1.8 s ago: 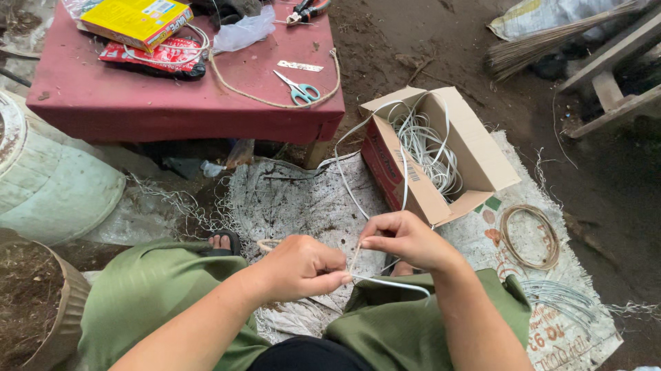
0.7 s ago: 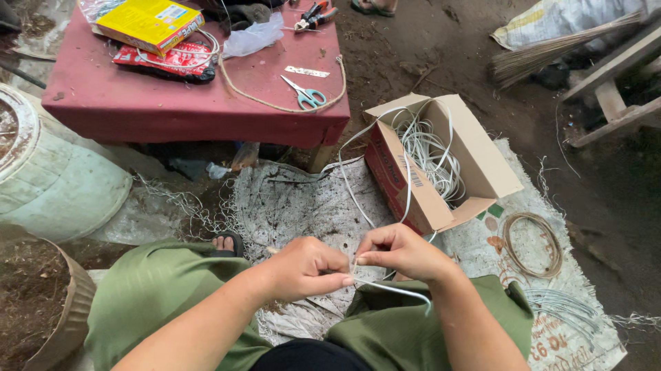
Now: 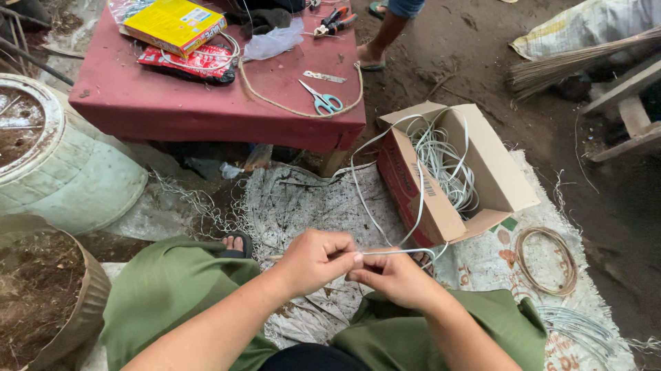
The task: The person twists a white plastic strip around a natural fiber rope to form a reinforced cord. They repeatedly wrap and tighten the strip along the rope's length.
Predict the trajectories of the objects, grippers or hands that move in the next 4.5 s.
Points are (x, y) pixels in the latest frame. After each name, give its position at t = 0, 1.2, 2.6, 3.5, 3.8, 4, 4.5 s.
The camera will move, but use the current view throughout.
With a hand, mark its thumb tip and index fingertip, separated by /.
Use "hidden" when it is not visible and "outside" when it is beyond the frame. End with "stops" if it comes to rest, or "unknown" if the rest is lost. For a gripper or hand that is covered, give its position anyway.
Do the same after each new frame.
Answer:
white hooked strip wrapped with fiber rope: (360, 254) (369, 264) (362, 286) (364, 257) (363, 280) (365, 289) (362, 243)
left hand: (359, 260)/(349, 265) (366, 271)/(350, 273) (355, 293)/(343, 290) (362, 263)/(345, 274) (360, 286)/(336, 286) (360, 294)/(338, 289) (357, 248)/(342, 258)
right hand: (354, 276)/(348, 274) (369, 267)/(371, 273) (400, 246)/(400, 251) (358, 266)/(357, 267) (375, 259)/(378, 262) (396, 258)/(398, 263) (358, 281)/(368, 288)

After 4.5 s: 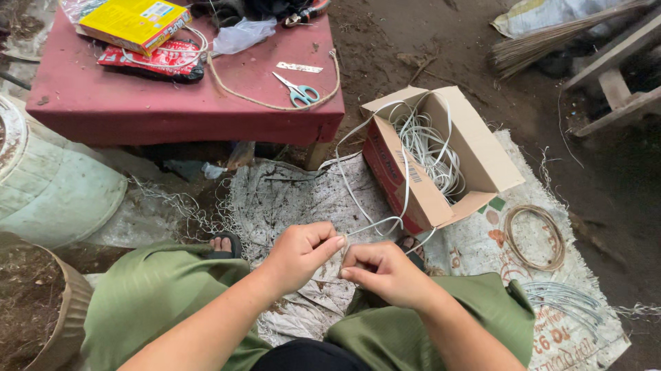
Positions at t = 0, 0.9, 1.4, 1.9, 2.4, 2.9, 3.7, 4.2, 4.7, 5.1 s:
white hooked strip wrapped with fiber rope: (345, 236) (347, 283) (341, 241) (345, 277) (340, 243) (343, 271) (349, 270) (345, 246) (354, 262) (351, 267)
left hand: (339, 241)/(326, 252) (343, 289)/(328, 285) (337, 243)/(326, 256) (340, 284)/(328, 282) (338, 246)/(333, 259) (340, 277)/(329, 277) (342, 277)/(331, 276) (338, 251)/(327, 252) (351, 271)/(334, 271) (350, 272)/(331, 272)
right hand: (342, 275)/(354, 280) (369, 255)/(370, 257) (339, 264)/(347, 270) (369, 253)/(370, 256) (341, 262)/(337, 265) (373, 255)/(378, 260) (375, 242)/(380, 247) (356, 294)/(362, 297) (373, 246)/(375, 248) (392, 245)/(393, 245)

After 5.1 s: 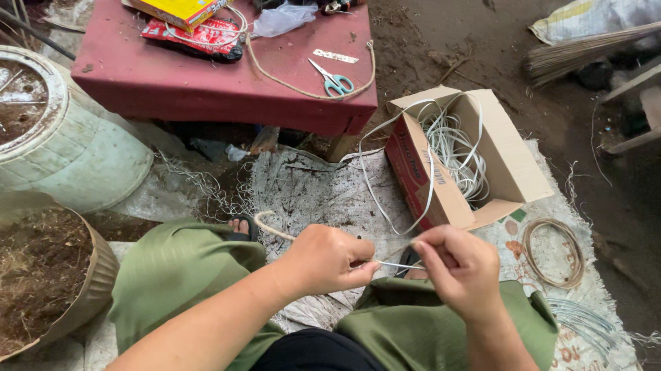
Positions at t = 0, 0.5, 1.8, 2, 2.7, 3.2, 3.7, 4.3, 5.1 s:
white hooked strip wrapped with fiber rope: (377, 262) (370, 252) (371, 253) (372, 267) (373, 256) (378, 265) (376, 238) (378, 274) (370, 256)
left hand: (377, 266)/(357, 265) (369, 262)/(353, 260) (368, 258)/(355, 262) (370, 271)/(352, 266) (371, 256)/(355, 266) (377, 271)/(357, 269) (372, 243)/(364, 247) (376, 279)/(353, 274) (365, 265)/(358, 263)
right hand: (420, 244)/(422, 244) (384, 272)/(385, 270) (386, 250)/(391, 252) (407, 235)/(409, 238) (386, 262)/(389, 263) (410, 258)/(413, 260) (393, 274)/(394, 269) (403, 247)/(405, 246) (393, 255)/(390, 251)

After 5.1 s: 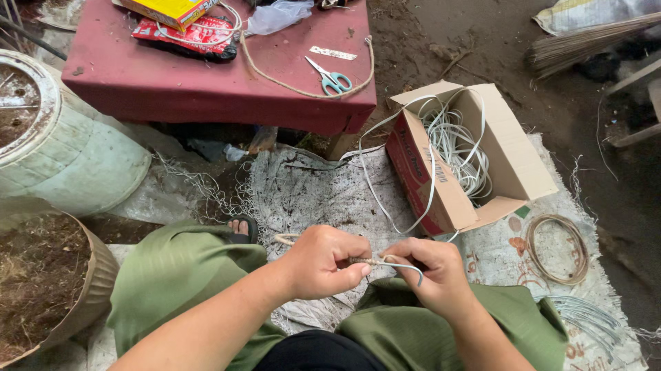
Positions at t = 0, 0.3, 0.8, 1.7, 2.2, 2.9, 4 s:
white hooked strip wrapped with fiber rope: (370, 262) (378, 279) (372, 250) (374, 275) (374, 277) (367, 254) (375, 264)
left hand: (365, 272)/(358, 270) (375, 285)/(347, 280) (369, 257)/(350, 258) (374, 281)/(357, 275) (373, 282)/(353, 277) (362, 258)/(346, 252) (373, 267)/(362, 263)
right hand: (394, 260)/(391, 256) (397, 257)/(394, 254) (384, 279)/(383, 269) (385, 263)/(379, 258) (387, 282)/(385, 283) (407, 266)/(411, 268) (408, 277)/(410, 275)

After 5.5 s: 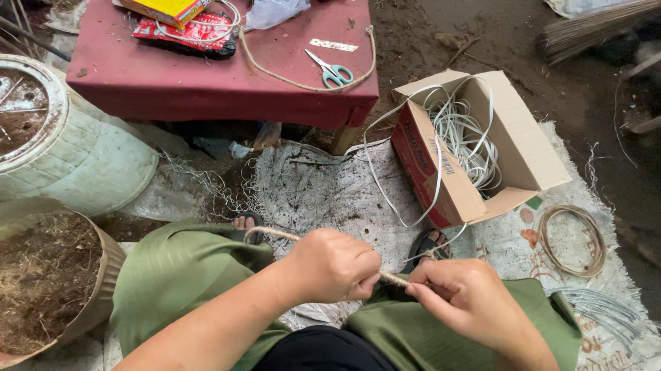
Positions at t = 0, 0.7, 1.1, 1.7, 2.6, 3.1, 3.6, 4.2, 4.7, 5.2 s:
white hooked strip wrapped with fiber rope: (382, 274) (378, 260) (375, 261) (387, 264) (374, 253) (368, 274) (376, 290) (380, 288) (378, 276) (375, 261)
left hand: (373, 275)/(360, 269) (374, 264)/(357, 263) (369, 268)/(369, 262) (381, 270)/(382, 261) (370, 257)/(363, 259) (381, 291)/(356, 278) (378, 301)/(368, 289) (379, 292)/(363, 282) (374, 277)/(360, 273) (374, 266)/(370, 257)
right hand: (413, 290)/(416, 286) (396, 280)/(395, 255) (399, 270)/(393, 259) (400, 270)/(397, 260) (404, 263)/(406, 267) (393, 297)/(400, 294) (383, 298)/(393, 296) (379, 287)/(390, 284) (408, 268)/(384, 264) (406, 257)/(385, 251)

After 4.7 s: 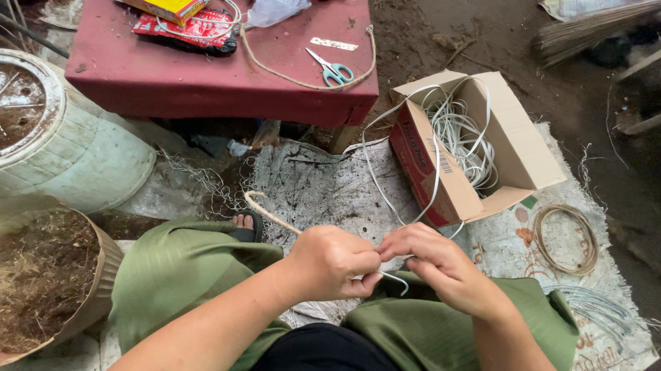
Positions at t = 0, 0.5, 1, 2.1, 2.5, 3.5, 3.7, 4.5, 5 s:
white hooked strip wrapped with fiber rope: (380, 272) (376, 257) (374, 266) (383, 262) (380, 246) (377, 245) (376, 239) (380, 255) (382, 274)
left hand: (376, 273)/(363, 269) (376, 262)/(372, 254) (371, 274)/(361, 266) (379, 267)/(364, 265) (373, 249)/(364, 250) (373, 249)/(361, 250) (369, 244)/(360, 247) (374, 259)/(354, 259) (374, 278)/(353, 274)
right hand: (410, 264)/(386, 261) (408, 253)/(386, 248) (385, 261)/(381, 260) (389, 272)/(397, 273) (395, 265)/(390, 254) (388, 271)/(389, 264) (393, 269)/(392, 257) (391, 285)/(397, 279) (400, 251)/(397, 250)

